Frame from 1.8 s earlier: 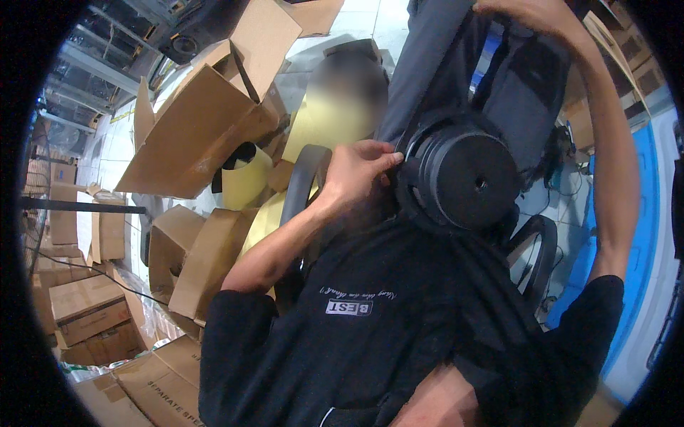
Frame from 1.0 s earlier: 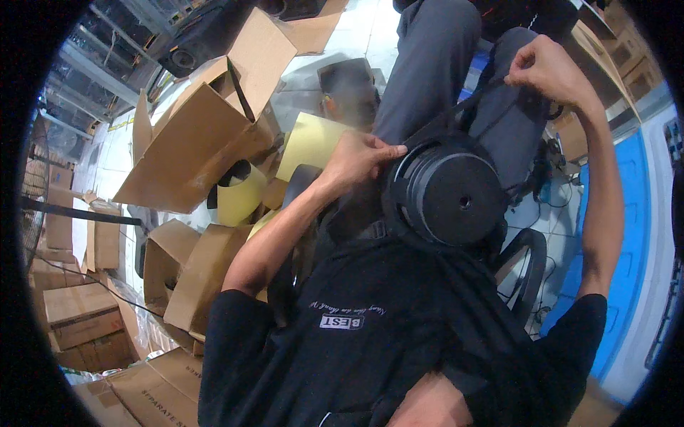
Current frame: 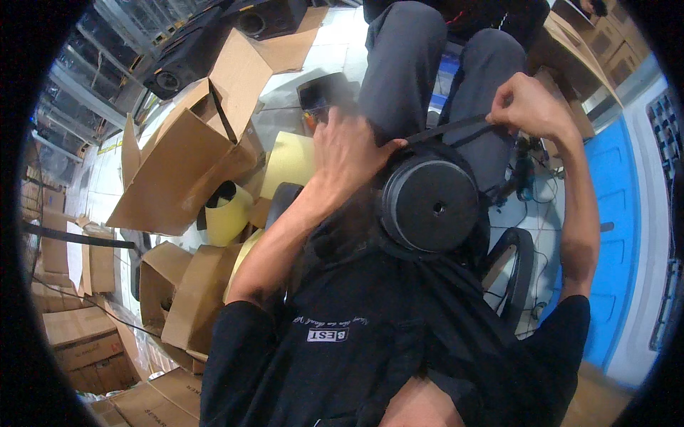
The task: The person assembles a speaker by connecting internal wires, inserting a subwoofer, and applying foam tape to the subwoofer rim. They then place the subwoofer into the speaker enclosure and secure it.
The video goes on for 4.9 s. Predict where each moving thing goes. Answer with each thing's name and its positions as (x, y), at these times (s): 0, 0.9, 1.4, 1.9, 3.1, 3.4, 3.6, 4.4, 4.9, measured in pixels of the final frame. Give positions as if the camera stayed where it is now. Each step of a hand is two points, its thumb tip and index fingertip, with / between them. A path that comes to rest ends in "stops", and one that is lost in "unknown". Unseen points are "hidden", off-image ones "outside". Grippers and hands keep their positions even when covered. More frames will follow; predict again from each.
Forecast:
black round subwoofer driver: (429, 201) (429, 203) (427, 204) (420, 205) (410, 203) (410, 204) (408, 203) (413, 204) (440, 207)
black foam tape strip: (446, 128) (452, 134) (459, 154) (460, 164) (464, 174) (476, 173) (476, 176) (474, 195) (479, 204)
left hand: (403, 148)/(356, 133) (392, 153)/(403, 143) (412, 145)/(420, 142) (427, 147)/(436, 146) (433, 148)/(437, 145) (435, 152)/(439, 148) (435, 150)/(437, 145) (466, 173)/(450, 151) (409, 251)/(476, 211)
right hand: (492, 118)/(502, 119) (492, 126)/(506, 139) (491, 153)/(500, 167) (483, 177)/(488, 190) (485, 185)/(484, 189) (510, 195)/(503, 193) (508, 199)/(504, 201) (485, 224)/(484, 229) (487, 230)/(487, 238)

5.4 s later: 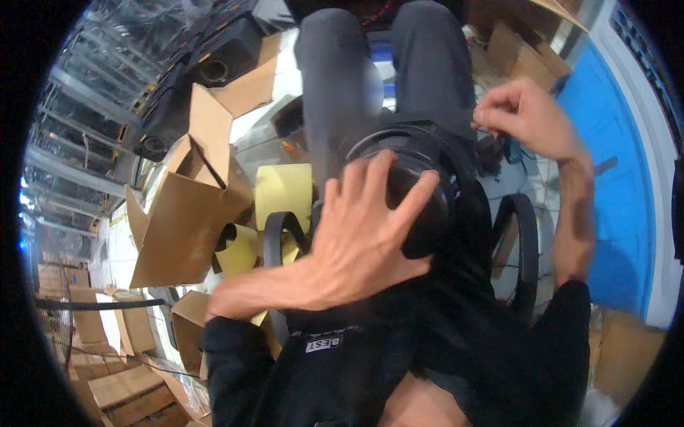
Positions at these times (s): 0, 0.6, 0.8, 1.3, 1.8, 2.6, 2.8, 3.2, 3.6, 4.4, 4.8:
black round subwoofer driver: (406, 181) (401, 151) (407, 155) (415, 160) (409, 160) (410, 195) stops
black foam tape strip: (433, 116) (400, 85) (405, 91) (418, 101) (397, 95) (356, 140) (364, 139) (369, 135) (378, 130) (390, 131) (412, 119)
left hand: (415, 253)/(433, 173) (445, 202)/(422, 129) (446, 208)/(430, 142) (432, 227)/(446, 156) (415, 233)/(464, 172) (338, 183)/(328, 173) (340, 182)/(341, 181) (346, 171)/(343, 179) (358, 155)/(338, 181) (356, 148)/(329, 157) (399, 131)/(402, 117)
right hand: (476, 119)/(474, 127) (435, 63)/(443, 60) (448, 77)/(453, 70) (462, 92)/(469, 88) (440, 75)/(448, 75) (378, 97)/(395, 93) (387, 94)/(404, 92) (390, 97)/(404, 96) (396, 103)/(407, 101) (424, 139)/(420, 116) (424, 124)/(420, 119)

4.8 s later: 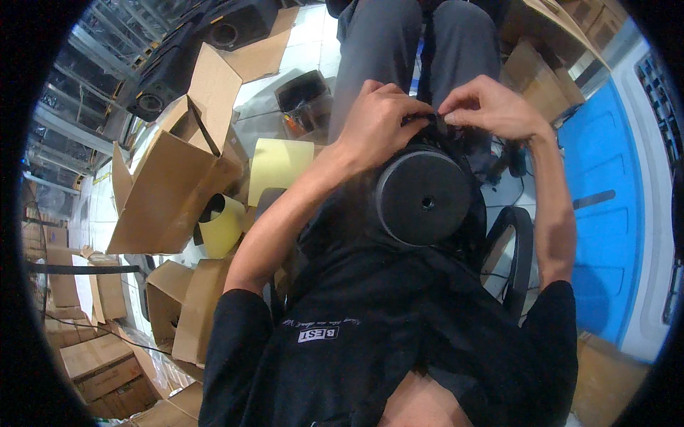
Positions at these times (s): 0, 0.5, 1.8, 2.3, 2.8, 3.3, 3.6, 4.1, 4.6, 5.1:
black foam tape strip: (436, 114) (455, 119) (465, 106) (452, 109) (438, 114) (446, 125) (457, 135) (461, 147) (464, 158) (460, 161)
left hand: (420, 124)/(426, 110) (418, 120)/(423, 112) (421, 110)/(423, 102) (377, 111)/(380, 90) (368, 142)/(369, 134) (387, 131)/(390, 123) (405, 129)/(409, 120) (422, 131)/(428, 125) (427, 133)/(433, 127) (430, 138)/(437, 133)
right hand: (448, 122)/(443, 116) (482, 106)/(481, 112) (505, 107)/(501, 99) (507, 92)/(504, 84) (503, 96)/(501, 89) (503, 118)/(502, 113) (502, 133)/(500, 127) (492, 155)/(491, 152) (478, 173)/(478, 175) (475, 177)/(474, 179)

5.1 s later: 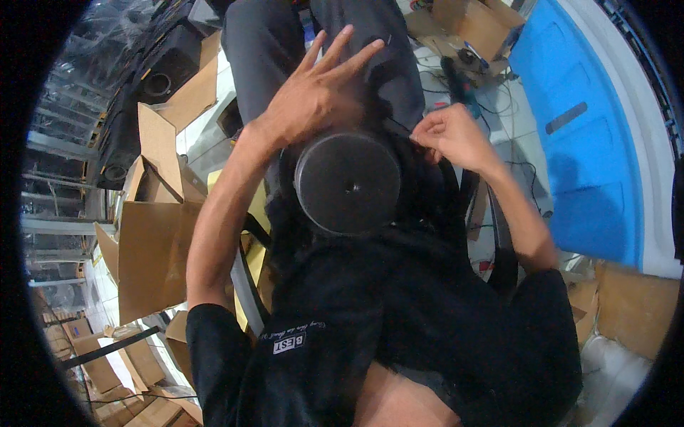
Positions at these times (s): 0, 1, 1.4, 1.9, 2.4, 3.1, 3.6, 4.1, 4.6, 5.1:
black foam tape strip: (393, 128) (402, 133) (401, 133) (400, 120) (401, 122) (407, 129) (406, 132) (407, 137) (409, 144) (408, 145)
left hand: (352, 117)/(359, 109) (351, 119)/(386, 119) (351, 119)/(386, 120) (348, 113)/(350, 96) (358, 111)/(339, 106) (383, 122)/(340, 110) (382, 118)/(349, 117) (391, 126)/(351, 121) (395, 134)/(356, 121) (396, 135)/(357, 123)
right hand: (416, 138)/(418, 140) (423, 146)/(422, 157) (417, 145)/(420, 154) (422, 121)/(427, 127) (434, 130)/(436, 132) (426, 140)/(430, 146) (425, 145)/(428, 150) (423, 151)/(426, 163) (424, 153)/(428, 167) (427, 157)/(430, 169)

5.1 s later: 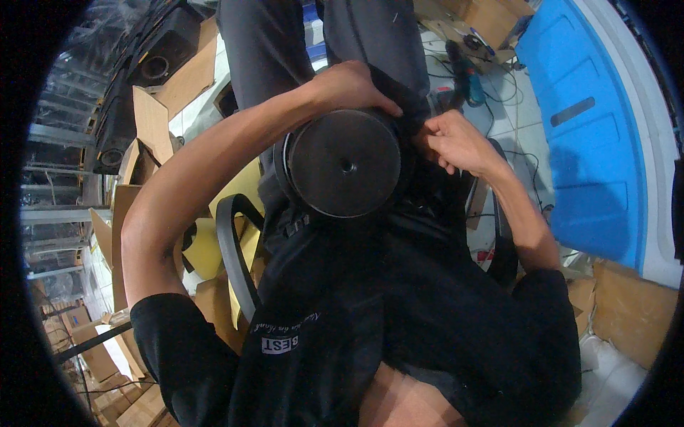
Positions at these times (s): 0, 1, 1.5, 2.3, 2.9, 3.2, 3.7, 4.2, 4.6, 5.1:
black round subwoofer driver: (344, 163) (346, 167) (347, 163) (351, 162) (354, 158) (359, 157) (379, 152) (356, 150) outside outside
left hand: (396, 118)/(355, 104) (395, 119)/(357, 107) (396, 117)/(359, 106) (395, 117)/(360, 105) (375, 97)/(354, 90) (360, 90)/(343, 89) (360, 187)/(369, 94) (338, 213)/(384, 140) unknown
right hand: (428, 141)/(430, 154) (419, 147)/(423, 148) (411, 154)/(410, 153) (411, 145)/(411, 147) (410, 134)/(408, 147) (412, 137)/(409, 146) (412, 136)/(411, 145) (413, 121)/(414, 131) outside outside

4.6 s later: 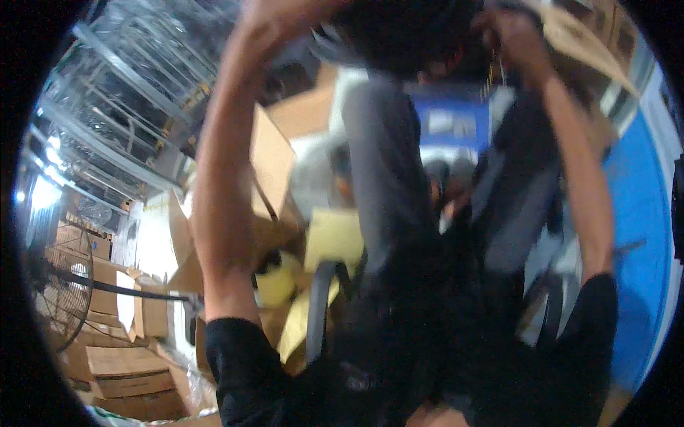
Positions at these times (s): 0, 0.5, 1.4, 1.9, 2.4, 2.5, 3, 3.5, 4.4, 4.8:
black round subwoofer driver: (401, 30) outside outside outside outside outside outside outside outside outside
left hand: (398, 1)/outside outside outside outside outside outside outside outside stops
right hand: (480, 47)/(479, 25) (500, 71)/(500, 83) outside (509, 12)/outside outside outside outside (438, 18)/(428, 5) outside outside

